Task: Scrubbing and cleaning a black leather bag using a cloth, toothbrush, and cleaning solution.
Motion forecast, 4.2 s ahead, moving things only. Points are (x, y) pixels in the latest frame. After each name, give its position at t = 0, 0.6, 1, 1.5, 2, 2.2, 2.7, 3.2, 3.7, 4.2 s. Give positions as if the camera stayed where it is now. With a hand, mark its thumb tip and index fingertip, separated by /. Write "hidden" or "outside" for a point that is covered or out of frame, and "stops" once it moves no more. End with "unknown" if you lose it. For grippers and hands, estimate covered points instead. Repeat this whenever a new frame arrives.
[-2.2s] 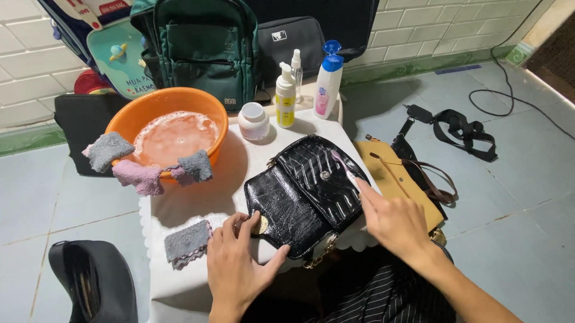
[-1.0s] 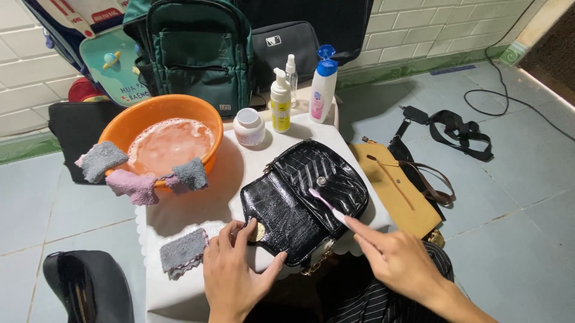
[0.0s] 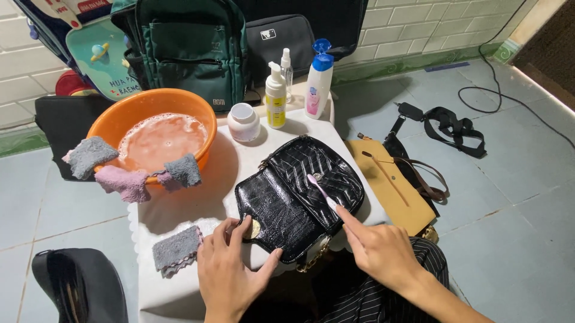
pink and white toothbrush: (331, 202) (362, 195) (349, 237) (344, 224) (364, 224) (377, 213) (344, 236) (346, 252) (381, 204) (375, 159)
left hand: (278, 250)/(247, 219) (278, 251)/(247, 220) (277, 251)/(246, 220) (277, 251)/(247, 221) (277, 251)/(247, 220) (277, 249)/(247, 220) (276, 249)/(247, 220) (255, 210)/(240, 206) (261, 234)/(262, 226) (255, 214)/(257, 198)
right hand: (355, 230)/(343, 207) (378, 230)/(364, 207) (381, 258)/(365, 229) (372, 245)/(359, 213) (391, 254)/(379, 224) (398, 254)/(386, 223) (372, 267)/(359, 242) (364, 278)/(359, 258) (395, 237)/(378, 235) (351, 192)/(365, 198)

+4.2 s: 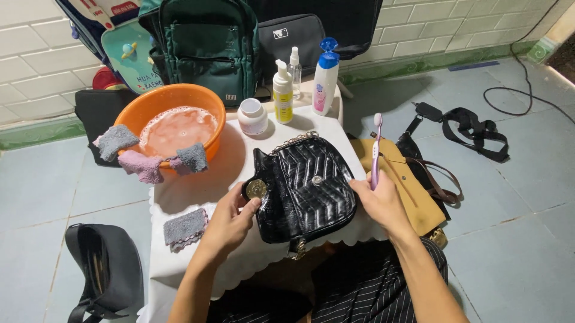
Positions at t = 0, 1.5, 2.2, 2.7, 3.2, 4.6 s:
black quilted leather handbag: (301, 190) (282, 197) (281, 196) stops
pink and white toothbrush: (376, 154) (340, 232) (342, 258) (325, 230) (309, 229) (297, 214)
left hand: (255, 200)/(259, 186) (295, 250)/(250, 201) (297, 249)/(253, 200) (297, 250)/(252, 201) (299, 252)/(253, 202) (251, 238)/(243, 208)
right hand: (350, 185)/(364, 192) (359, 263)/(345, 239) (378, 274)/(360, 243) (355, 250)/(339, 216) (342, 247)/(324, 215) (304, 249)/(293, 225)

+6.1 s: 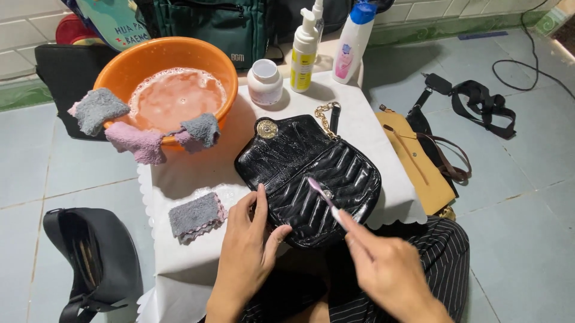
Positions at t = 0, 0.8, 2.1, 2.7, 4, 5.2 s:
pink and white toothbrush: (334, 211) (328, 245) (345, 263) (371, 247) (351, 235) (369, 182)
left hand: (288, 228)/(264, 187) (292, 230)/(266, 189) (308, 246)/(269, 188) (308, 245)/(268, 186) stops
right hand: (352, 250)/(340, 221) (362, 266)/(345, 234) (383, 281)/(359, 253) (395, 280)/(382, 250) (382, 262)/(369, 230) (381, 217)/(371, 190)

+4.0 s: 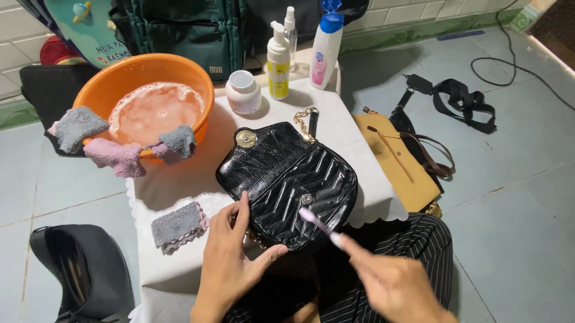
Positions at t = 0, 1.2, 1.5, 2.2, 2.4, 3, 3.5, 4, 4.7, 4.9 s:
pink and white toothbrush: (334, 237) (350, 184) (336, 187) (282, 198) (287, 197) (276, 181) (297, 143) (289, 148) (249, 178) (255, 163)
left hand: (289, 248)/(249, 194) (287, 247)/(248, 193) (287, 246)/(251, 194) (287, 245)/(239, 194) (287, 244)/(244, 196) (287, 246)/(246, 205) stops
right hand: (365, 262)/(352, 230) (362, 218)/(351, 192) (353, 218)/(341, 193) (313, 210)/(298, 188) (317, 214)/(302, 186) (307, 197)/(288, 173) (308, 175)/(302, 152) (302, 172)/(287, 159) (278, 189)/(260, 167) (280, 180)/(264, 162)

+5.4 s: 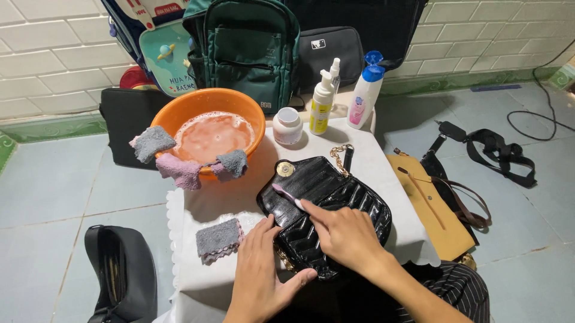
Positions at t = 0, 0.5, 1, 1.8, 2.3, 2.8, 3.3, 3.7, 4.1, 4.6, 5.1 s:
pink and white toothbrush: (297, 203) (303, 198) (308, 200) (326, 207) (329, 217) (326, 203) (347, 195) (332, 193) (326, 191) (332, 179) (309, 190)
left hand: (315, 273)/(279, 229) (314, 273)/(280, 228) (313, 270)/(280, 228) (314, 268)/(279, 227) (318, 269)/(283, 228) (316, 269)/(282, 225) (315, 267)/(281, 225) (316, 268)/(283, 225) (315, 267)/(282, 225) (322, 285)/(280, 224) (323, 285)/(277, 226)
right hand: (317, 224)/(303, 208) (320, 223)/(304, 210) (328, 221)/(315, 209) (349, 225)/(335, 215) (350, 227)/(347, 220) (346, 216)/(337, 205) (359, 213)/(358, 206) (348, 212)/(346, 207) (342, 206)/(336, 193) (346, 204)/(335, 183) (327, 214)/(307, 200)

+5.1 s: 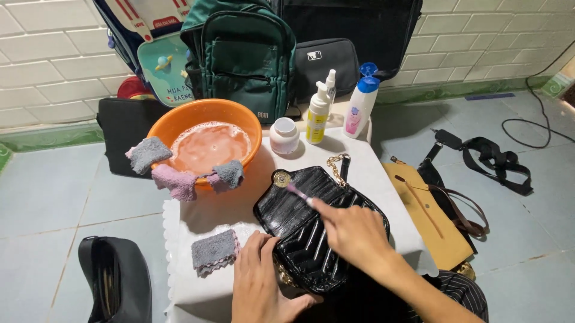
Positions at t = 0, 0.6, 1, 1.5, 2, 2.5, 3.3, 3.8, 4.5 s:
pink and white toothbrush: (308, 200) (296, 215) (308, 226) (302, 238) (309, 243) (320, 215) (318, 191) (333, 189) (322, 214)
right hand: (326, 225)/(306, 211) (319, 236)/(306, 211) (336, 245)/(316, 232) (334, 246)/(315, 236) (346, 248)/(321, 232) (344, 234)/(332, 213) (330, 217)/(319, 199) (342, 215)/(327, 201) (337, 237)/(340, 210)

